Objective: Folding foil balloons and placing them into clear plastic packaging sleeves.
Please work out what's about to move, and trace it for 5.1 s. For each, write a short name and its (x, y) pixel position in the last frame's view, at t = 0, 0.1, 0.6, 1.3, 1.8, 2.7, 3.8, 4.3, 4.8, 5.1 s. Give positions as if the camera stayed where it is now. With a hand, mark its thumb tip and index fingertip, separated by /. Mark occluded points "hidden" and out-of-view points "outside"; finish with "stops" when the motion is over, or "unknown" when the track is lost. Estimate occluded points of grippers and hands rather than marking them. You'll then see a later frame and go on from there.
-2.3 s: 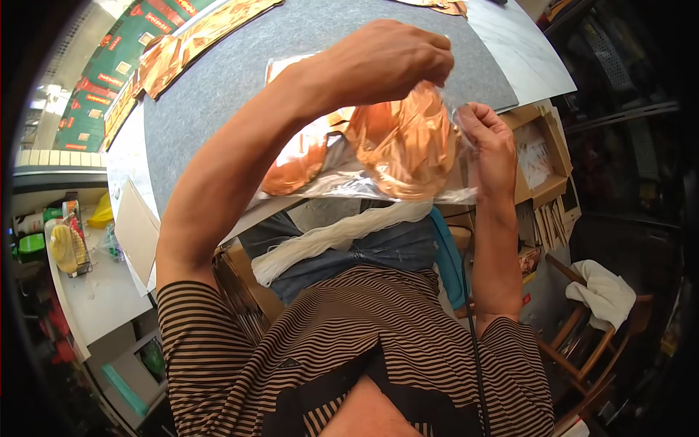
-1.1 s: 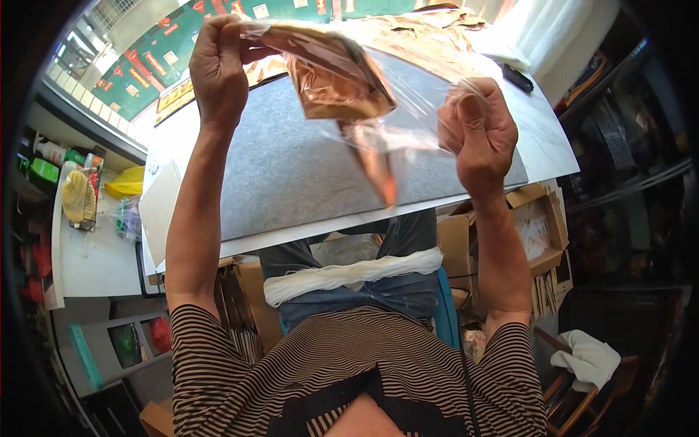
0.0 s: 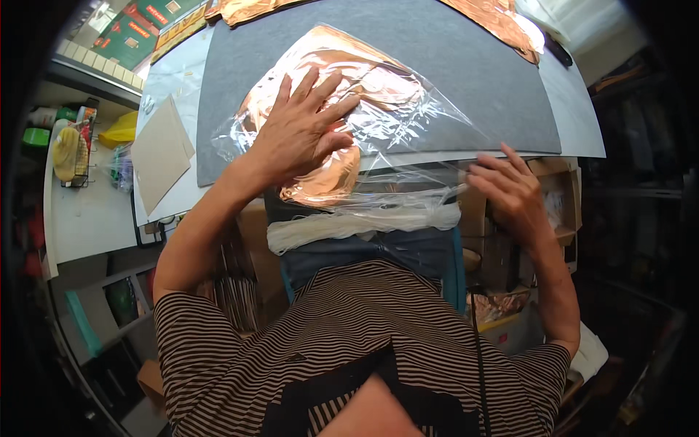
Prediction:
stack of rose-gold foil balloons: (322, 109) (331, 110) (334, 112) (329, 116) (329, 116) (329, 116) (374, 145) (335, 142) (375, 138) (383, 138)
large clear plastic bag: (360, 129) (372, 127) (381, 134) (413, 148) (411, 147) (428, 198) (403, 206) (367, 156) (382, 178) (423, 177)
left hand: (354, 143)/(362, 101) (360, 136)/(363, 94) (293, 102)/(272, 75) (434, 206)/(435, 178) (448, 214)/(450, 180) (427, 178)/(423, 172) (444, 195)/(445, 189) (462, 234)/(466, 223) (367, 87)/(341, 66) (379, 84)/(352, 73)
right hand: (487, 183)/(477, 178) (516, 177)/(504, 163) (432, 188)/(420, 178) (463, 184)/(450, 178) (470, 164)/(451, 173) (475, 160)/(455, 163) (459, 206)/(453, 191) (441, 206)/(442, 179) (421, 169)/(416, 153) (438, 154)/(440, 149)

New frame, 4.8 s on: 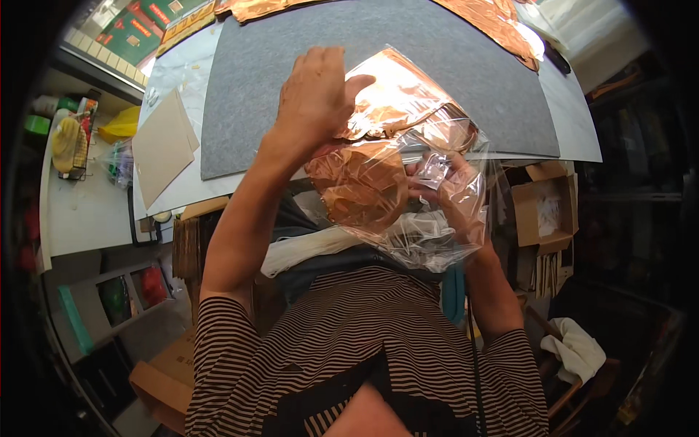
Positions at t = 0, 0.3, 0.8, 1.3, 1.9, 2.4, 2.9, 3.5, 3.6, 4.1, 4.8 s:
stack of rose-gold foil balloons: (382, 137) (389, 138) (433, 136) (417, 151) (369, 198) (394, 245) (397, 192) (346, 116) (349, 114) (355, 85) (315, 86)
large clear plastic bag: (404, 164) (412, 163) (442, 163) (435, 177) (400, 201) (238, 237) (138, 290) (171, 292) stops
left hand: (376, 86)/(351, 65) (386, 85)/(359, 73) (430, 102)/(430, 86) (402, 115)/(401, 87) (290, 148)/(328, 140) (123, 211)/(131, 210) (138, 334)/(137, 337) (281, 191)/(267, 143) (296, 150)/(301, 110) (343, 39)/(344, 34) (239, 83)/(233, 88)
right hand: (428, 168)/(421, 153) (443, 154)/(444, 150) (449, 181)/(456, 150) (447, 179)/(452, 150) (416, 199)/(403, 183) (479, 218)/(454, 187) (470, 154)/(450, 133) (411, 76)/(401, 63) (416, 70)/(402, 57) (484, 138)/(459, 131) (412, 49)/(408, 13)

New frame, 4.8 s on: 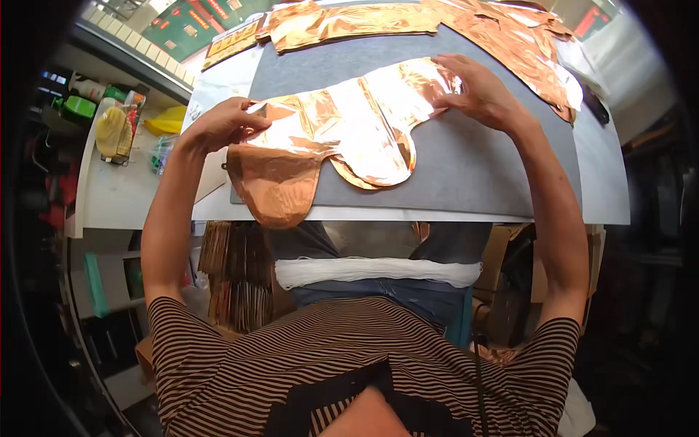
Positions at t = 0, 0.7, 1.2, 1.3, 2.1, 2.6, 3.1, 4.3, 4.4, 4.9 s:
stack of rose-gold foil balloons: (344, 126) (334, 131) (333, 144) (332, 149) (348, 143) (342, 150) (350, 142) (354, 166) (357, 171) (319, 158)
left hand: (270, 119)/(265, 123) (293, 120)/(278, 99) (288, 124)/(278, 110) (285, 126)/(281, 112) (285, 156)/(296, 147) (283, 133)/(262, 113) (299, 122)/(279, 110) (297, 124)/(285, 121) (301, 120)/(291, 120) (265, 98)/(275, 89)
right hand: (440, 97)/(439, 56) (427, 101)/(427, 65) (429, 118)/(438, 94) (433, 122)/(438, 103) (463, 198)/(457, 185) (459, 169)/(473, 135) (452, 165)/(472, 139) (424, 187)/(433, 184) (431, 189)/(440, 191) (419, 192)/(422, 195)

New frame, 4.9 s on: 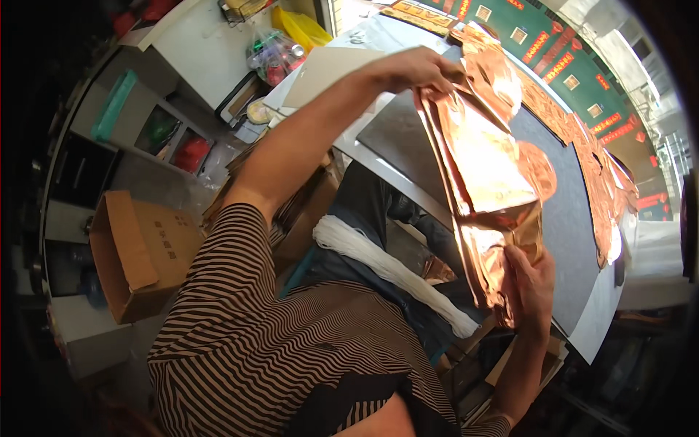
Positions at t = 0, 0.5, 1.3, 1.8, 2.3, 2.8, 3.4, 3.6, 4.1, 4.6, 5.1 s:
stack of rose-gold foil balloons: (486, 175) (421, 36) (396, 48) (395, 46) (402, 43) (407, 54) (393, 38) stops
left hand: (452, 90)/(460, 90) outside (391, 17)/(400, 13) (389, 13)/(397, 9) outside (394, 88)/(402, 72) (525, 182)/(535, 178) (562, 238)/(567, 235) (568, 245)/(569, 243) stops
right hand: (512, 245)/(509, 248) (438, 70)/(437, 77) (384, 85)/(382, 89) (379, 89)/(370, 103) (400, 121)/(393, 128) (501, 225)/(491, 221) (604, 281)/(606, 278) (619, 262)/(624, 263) (633, 244)/(632, 262) stops

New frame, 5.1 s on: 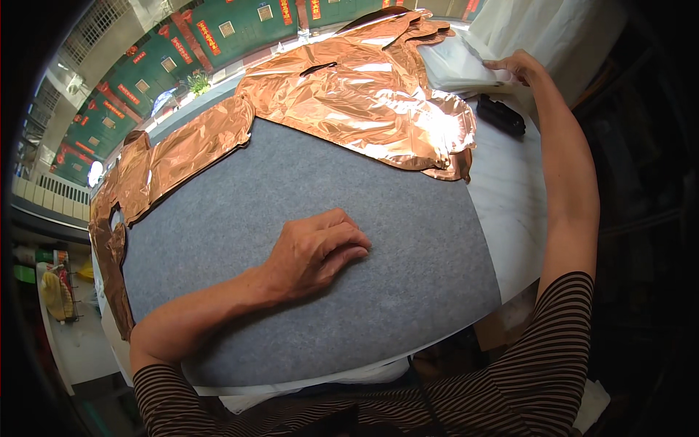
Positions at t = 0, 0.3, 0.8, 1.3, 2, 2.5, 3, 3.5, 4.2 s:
stack of clear printed packaging sleeves: (461, 63) (461, 63) (463, 60) (473, 39) (324, 254) (262, 322) (261, 310) (266, 312) (276, 307)
right hand: (483, 65)/(511, 72) (479, 65)/(504, 70) (482, 65)/(495, 67) (501, 45)/(508, 46) (516, 124)/(475, 56) (356, 296)/(361, 215) (302, 273)/(313, 264) stops

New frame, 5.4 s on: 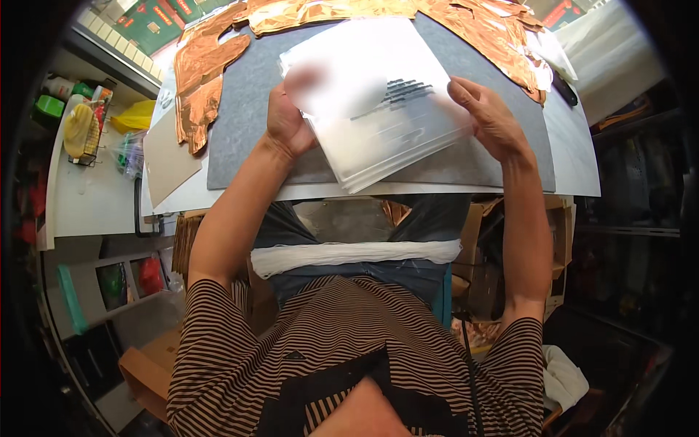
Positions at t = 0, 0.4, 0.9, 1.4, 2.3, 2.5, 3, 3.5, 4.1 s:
stack of clear printed packaging sleeves: (377, 104) (381, 117) (380, 117) (380, 116) (388, 115) (390, 102) (407, 121) (398, 138) (425, 145)
left hand: (308, 67)/(346, 60) (347, 89)/(323, 81) (384, 135)/(385, 117) (392, 141)/(388, 117) (362, 68)/(357, 69) (352, 61)/(351, 66) (341, 70)/(352, 84) (353, 121)/(347, 127) (386, 130)/(367, 128)
right hand: (444, 97)/(446, 94) (423, 120)/(428, 121) (424, 116)/(423, 123) (425, 113)/(423, 116) (441, 86)/(450, 66) (442, 79)/(452, 78) (441, 102)/(442, 87) (515, 108)/(492, 99) (461, 198)/(439, 193)

